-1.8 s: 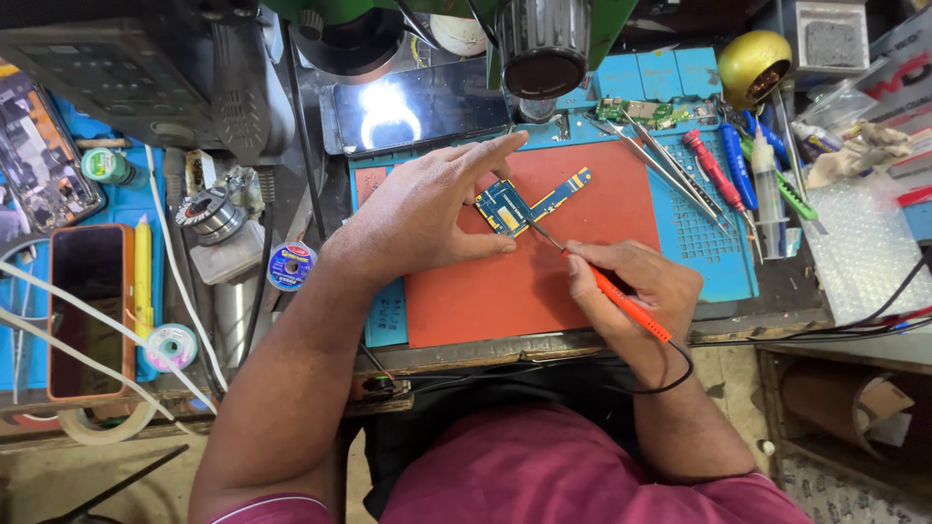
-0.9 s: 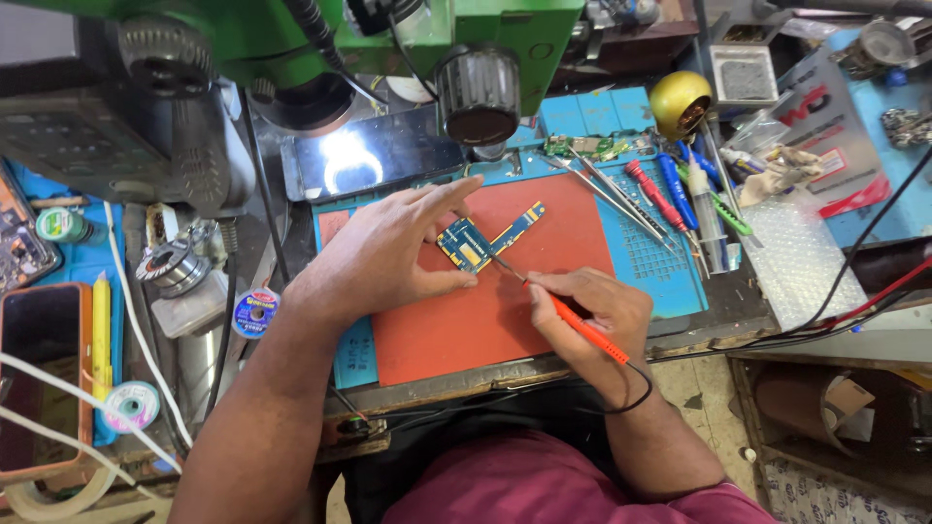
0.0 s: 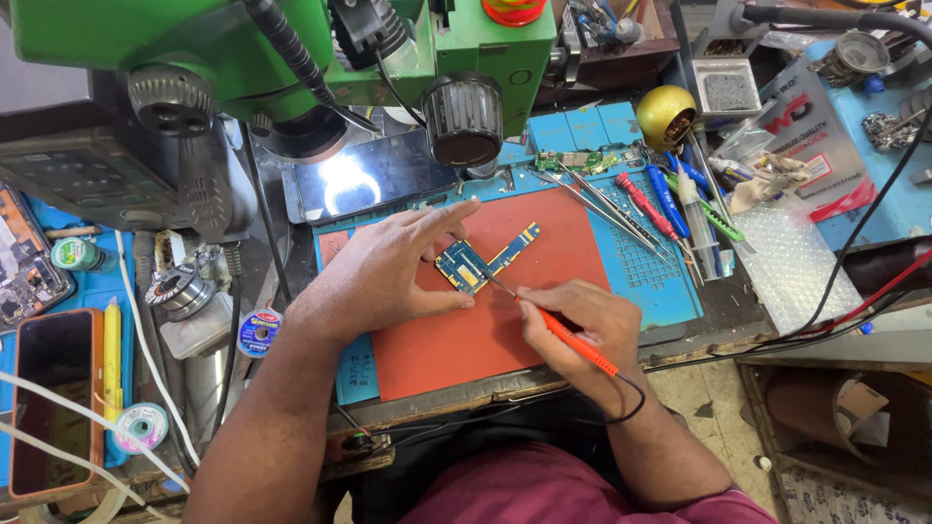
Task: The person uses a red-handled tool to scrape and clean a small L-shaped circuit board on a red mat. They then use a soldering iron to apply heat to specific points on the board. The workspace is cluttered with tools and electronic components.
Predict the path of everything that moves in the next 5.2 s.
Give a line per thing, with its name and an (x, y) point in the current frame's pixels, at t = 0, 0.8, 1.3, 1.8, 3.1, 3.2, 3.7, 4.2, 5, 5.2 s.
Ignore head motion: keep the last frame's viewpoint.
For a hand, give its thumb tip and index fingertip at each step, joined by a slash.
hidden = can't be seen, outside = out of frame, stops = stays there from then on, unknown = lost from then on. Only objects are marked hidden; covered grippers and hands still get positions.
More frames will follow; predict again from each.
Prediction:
right hand: (526, 306)/(525, 292) (516, 317)/(516, 301) (522, 309)/(519, 293) (520, 306)/(518, 287) (514, 306)/(512, 285) (507, 315)/(505, 294) (510, 312)/(509, 289) (513, 304)/(511, 284) (506, 310)/(507, 289) (508, 311)/(509, 291)

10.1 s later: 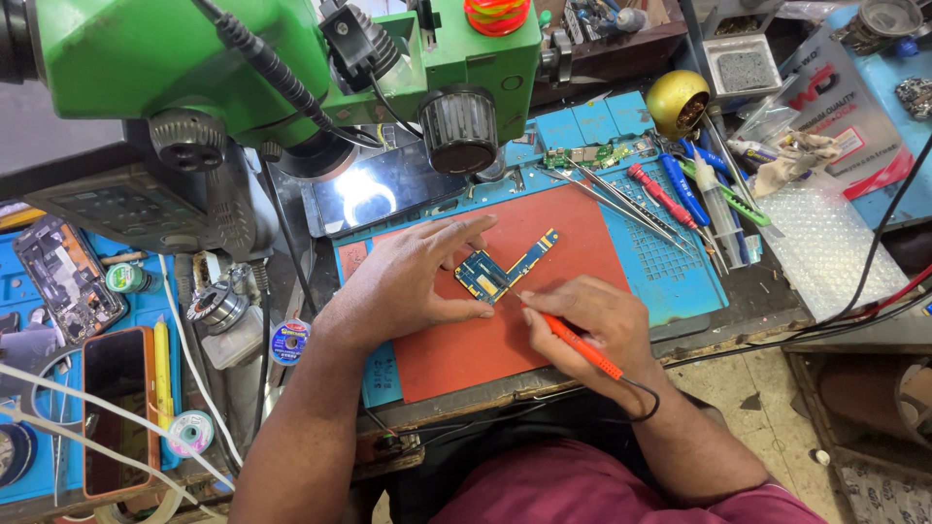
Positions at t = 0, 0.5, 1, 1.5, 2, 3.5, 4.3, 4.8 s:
red-handled probe tool with black cord: (569, 336) (569, 337) (572, 338) (580, 337) (583, 336) (597, 341) stops
right hand: (532, 316)/(529, 297) (532, 317)/(528, 301) (534, 314)/(532, 299) (543, 311)/(542, 294) (544, 313)/(542, 300) (552, 307)/(555, 302) stops

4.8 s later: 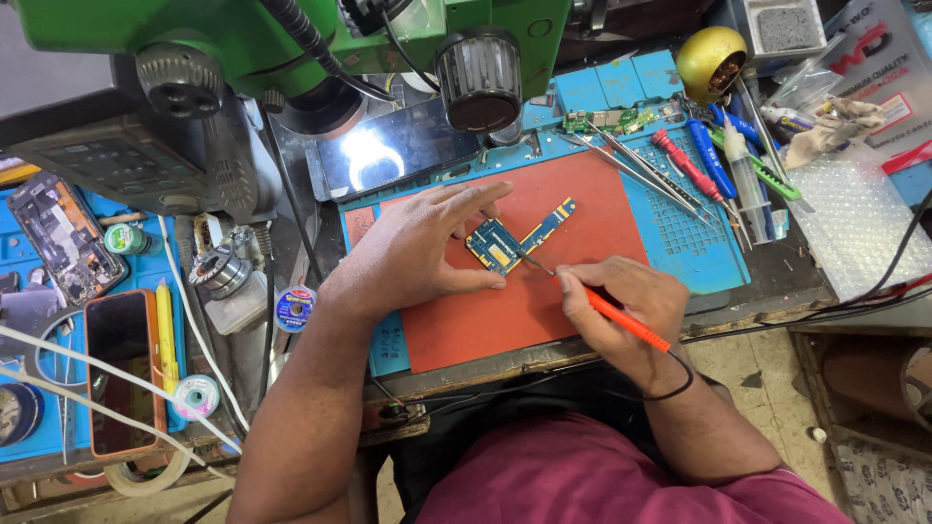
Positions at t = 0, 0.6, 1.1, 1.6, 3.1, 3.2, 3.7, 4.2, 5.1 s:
red-handled probe tool with black cord: (609, 310) (601, 311) (602, 309) (601, 306) (595, 304) (591, 308) (590, 305) (591, 302) (585, 307)
right hand: (563, 273)/(569, 272) (559, 278)/(565, 276) (560, 275)/(564, 269) (559, 274)/(563, 269) (553, 273)/(558, 265) (549, 281)/(554, 271) (549, 277)/(554, 269) (550, 275)/(552, 265) (541, 283)/(544, 271)

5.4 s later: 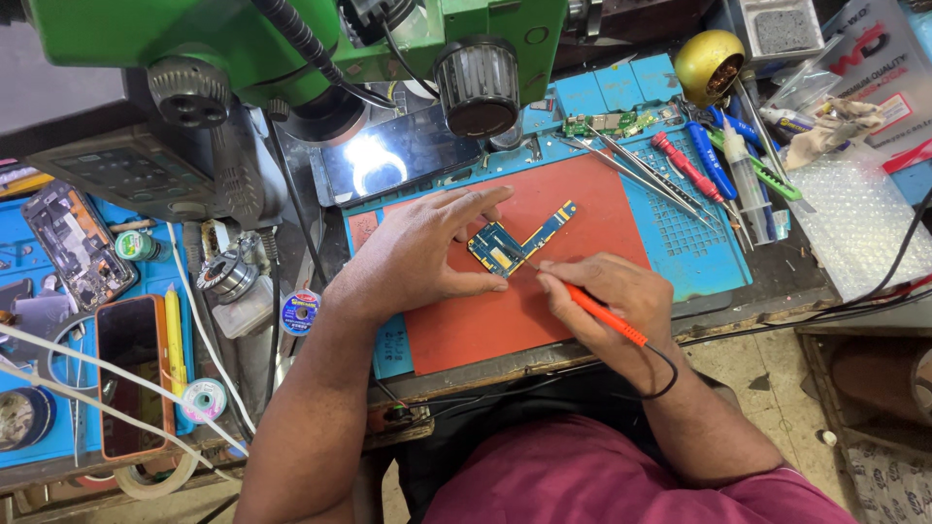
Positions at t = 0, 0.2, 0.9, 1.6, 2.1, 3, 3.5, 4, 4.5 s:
red-handled probe tool with black cord: (591, 306) (591, 305) (587, 303) (581, 304) (582, 298) (604, 299) (598, 308) (582, 289) (570, 301)
left hand: (503, 291)/(506, 187) (504, 291)/(507, 186) (502, 292)/(507, 185) (503, 292)/(508, 188) (501, 291)/(506, 186) (505, 290)/(501, 180) (490, 292)/(495, 189) (488, 259)/(494, 196) (580, 375)/(602, 353)

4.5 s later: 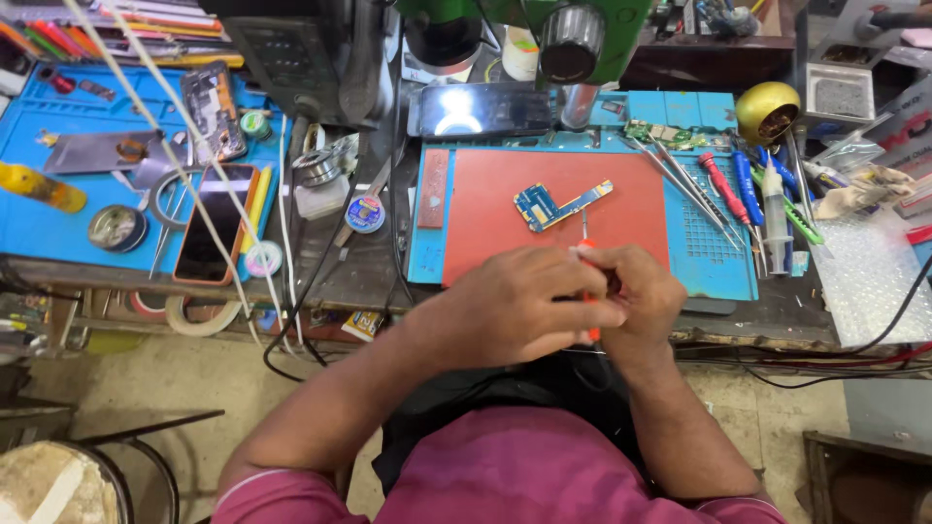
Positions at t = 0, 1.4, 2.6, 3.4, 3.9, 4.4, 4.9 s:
red-handled probe tool with black cord: (588, 284) (429, 95) (439, 91) (453, 67) (467, 74) (495, 102) (485, 112)
left hand: (579, 341)/(605, 323) (428, 121)/(440, 104) (428, 106)/(431, 93) (408, 166)/(406, 141) (469, 325)/(430, 263) (386, 286)/(344, 226) (409, 305)/(385, 233)
right hand: (582, 263)/(586, 251) (568, 281)/(588, 254) (547, 283)/(558, 252) (447, 209)/(473, 179) (435, 159)/(425, 169) (468, 103)/(472, 70) (461, 123)/(468, 89)

